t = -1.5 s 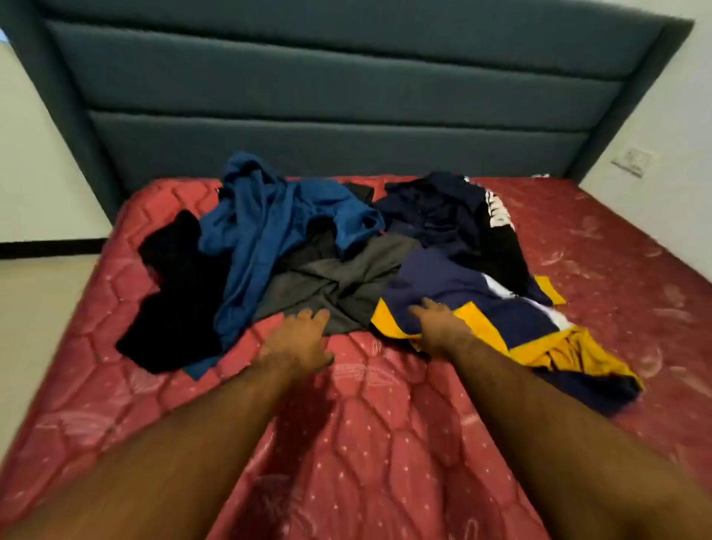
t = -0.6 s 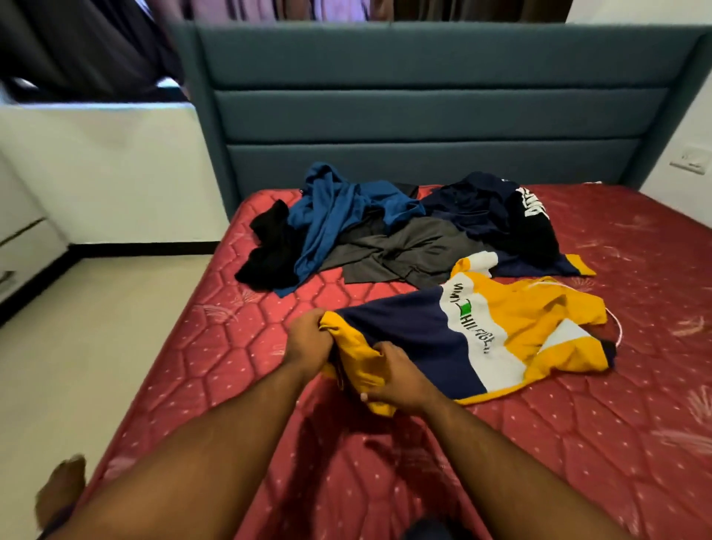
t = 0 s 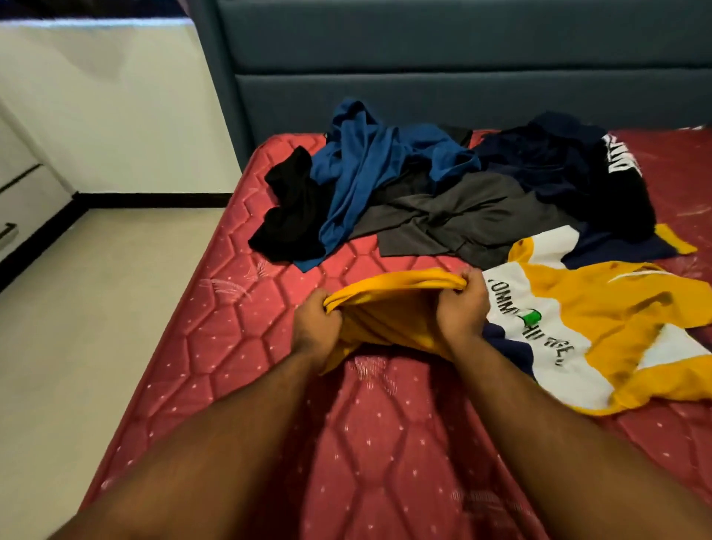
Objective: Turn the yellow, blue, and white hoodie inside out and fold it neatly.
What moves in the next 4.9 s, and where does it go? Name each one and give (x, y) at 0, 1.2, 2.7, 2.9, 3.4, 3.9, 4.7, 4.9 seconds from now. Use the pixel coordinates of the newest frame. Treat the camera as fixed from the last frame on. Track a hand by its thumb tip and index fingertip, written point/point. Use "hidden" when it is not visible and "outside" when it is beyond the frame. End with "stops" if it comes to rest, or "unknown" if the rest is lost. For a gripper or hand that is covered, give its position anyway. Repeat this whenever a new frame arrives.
yellow, navy and white hoodie: (523, 323) (335, 220) (331, 266) (288, 316) (284, 322) (303, 324) (289, 322) (291, 321)
left hand: (331, 312)/(337, 309) (185, 191)/(174, 186) (197, 198)/(230, 203) (216, 364)/(214, 387) (236, 380)/(243, 372) (155, 390)/(158, 397) (269, 465)/(295, 415) (271, 436)/(243, 390)
right hand: (449, 293)/(449, 280) (477, 61)/(487, 73) (456, 246)/(448, 243) (364, 368)/(385, 353) (338, 360)/(348, 337) (440, 404)/(446, 401) (358, 424)/(360, 394) (362, 437)/(388, 437)

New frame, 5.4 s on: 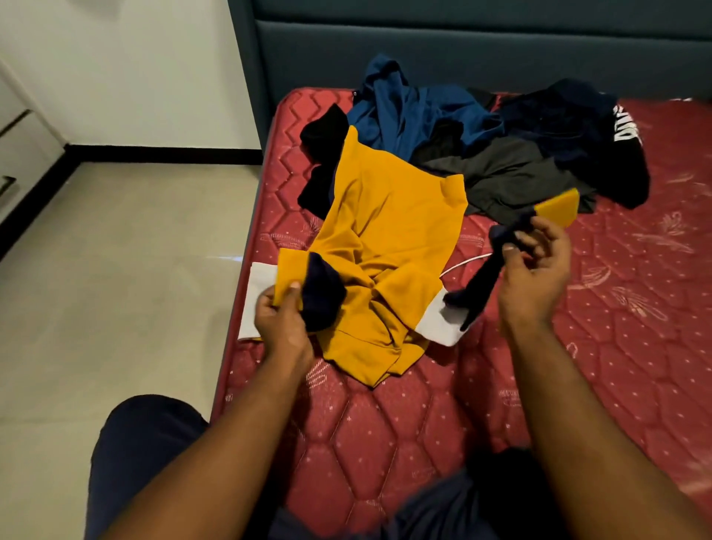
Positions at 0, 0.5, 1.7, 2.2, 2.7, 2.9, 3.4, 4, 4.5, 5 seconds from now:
yellow, navy and white hoodie: (376, 265) (370, 266) (367, 253) (380, 256) (383, 276) (382, 265) (374, 256) (384, 253) (377, 245) (355, 211)
left hand: (296, 284)/(288, 286) (317, 303)/(305, 292) (362, 244)/(371, 238) (361, 222)/(385, 216) (381, 185)/(370, 138) (382, 145)/(355, 103) (368, 174)/(362, 151) (359, 186)/(348, 148) (370, 90)/(382, 91) outside
right hand: (510, 252)/(532, 224) (425, 381)/(417, 349) (407, 245)/(408, 241) (394, 221)/(373, 213) (391, 193)/(383, 136) (401, 105)/(395, 92) (410, 48)/(393, 40) (406, 3)/outside outside (380, 17)/outside

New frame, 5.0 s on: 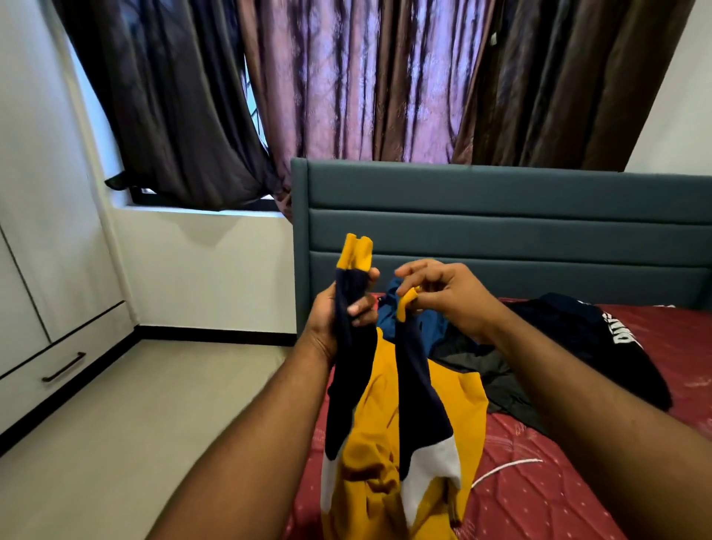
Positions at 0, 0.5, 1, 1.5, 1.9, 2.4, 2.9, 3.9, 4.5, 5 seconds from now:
yellow, navy and white hoodie: (389, 429) (402, 434) (408, 435) (411, 451) (409, 454) (414, 431) (380, 393) (358, 406) (350, 447) (340, 440)
left hand: (353, 270)/(375, 269) (419, 287)/(421, 282) (382, 288)/(384, 284) (391, 324)/(394, 328) (401, 426)/(372, 383) (399, 418)/(388, 407) (335, 313)/(334, 304) (323, 417)/(327, 403) (346, 522)/(351, 500) (328, 495)/(332, 468)
right hand: (405, 303)/(399, 295) (409, 293)/(406, 285) (416, 271)/(408, 264) (423, 292)/(413, 288) (434, 268)/(427, 269) (436, 257)/(418, 259) (523, 235)/(511, 226) (545, 444)/(534, 428) (427, 538)/(426, 493) (424, 478)/(412, 458)

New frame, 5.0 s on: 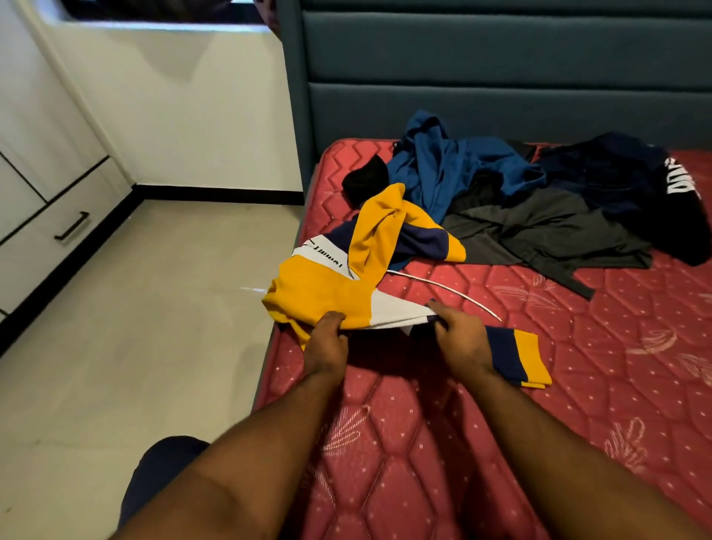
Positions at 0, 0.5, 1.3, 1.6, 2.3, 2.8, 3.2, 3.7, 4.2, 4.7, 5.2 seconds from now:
yellow, navy and white hoodie: (350, 289) (371, 290) (379, 292) (375, 299) (378, 303) (382, 304) (383, 301) (372, 277) (337, 317) (320, 334) (356, 298)
left hand: (340, 337)/(343, 315) (361, 348)/(364, 301) (335, 318)/(329, 310) (272, 341)/(269, 326) (332, 336)/(331, 340) (323, 351)/(334, 326) (315, 302)/(319, 298) (288, 264)/(287, 257) (256, 330)/(253, 345) (265, 345)/(205, 309) (351, 305)/(334, 291)
right hand: (439, 324)/(427, 306) (502, 334)/(489, 328) (504, 357)/(486, 349) (505, 373)/(490, 366) (436, 355)/(434, 356) (437, 370)/(434, 355) (449, 365)/(443, 356) (437, 343)/(434, 343) (344, 339)/(336, 332) (269, 296)/(216, 279) (361, 252)/(339, 249)

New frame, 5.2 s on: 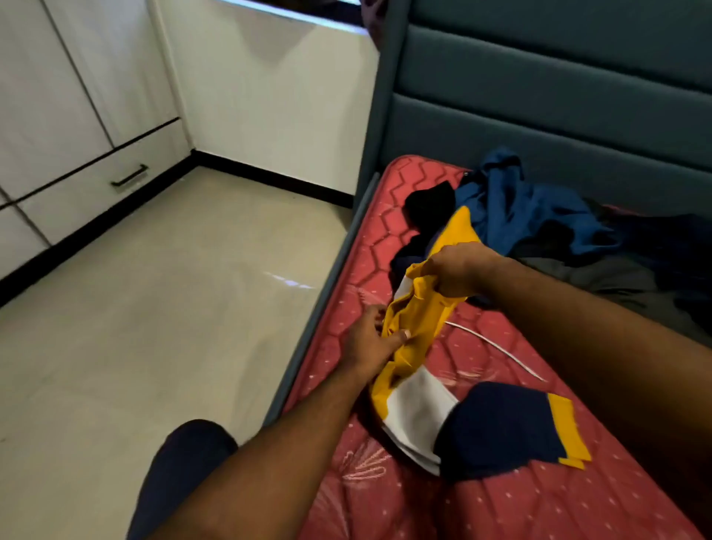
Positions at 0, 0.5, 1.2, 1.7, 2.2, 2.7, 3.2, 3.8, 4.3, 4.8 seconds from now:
yellow, navy and white hoodie: (417, 328) (478, 331) (612, 183) (702, 364) (608, 228) (699, 163) (466, 420) (474, 404) (447, 353) (450, 329)
left hand: (411, 335)/(393, 313) (421, 362)/(426, 349) (437, 141)/(443, 143) (440, 319)/(434, 317) (441, 147)/(436, 152) (451, 91)/(470, 87) (340, 434)/(347, 429) (445, 393)/(445, 367) (444, 291)/(436, 284) (433, 276)/(428, 286)
right hand: (436, 283)/(410, 273) (552, 291)/(556, 286) outside outside outside outside outside (507, 447)/(511, 443) (457, 296)/(454, 299) (449, 228)/(450, 234)

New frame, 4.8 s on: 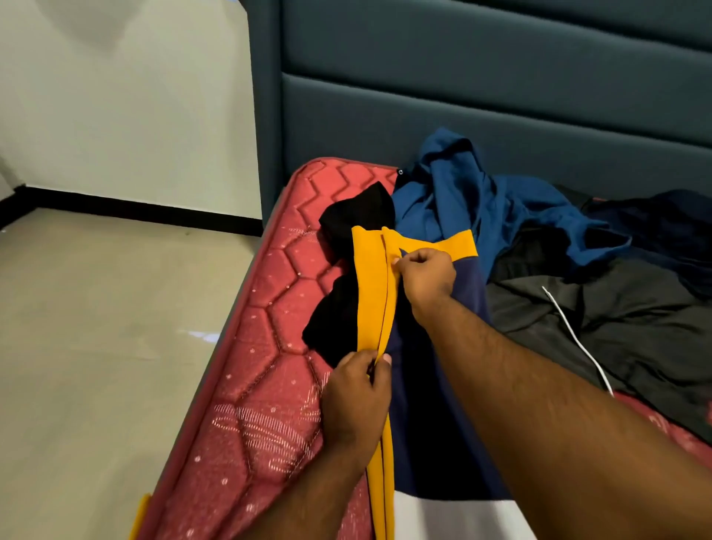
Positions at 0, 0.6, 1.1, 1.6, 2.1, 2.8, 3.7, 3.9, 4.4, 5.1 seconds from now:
yellow, navy and white hoodie: (434, 457) (442, 490) outside outside outside outside outside outside outside outside
left hand: (384, 354)/(379, 374) (370, 357)/(360, 346) (329, 450)/(327, 411) outside outside outside outside outside outside (482, 401)/(459, 349)
right hand: (396, 257)/(400, 267) (361, 272)/(360, 254) outside/(419, 505) outside outside outside outside outside outside outside

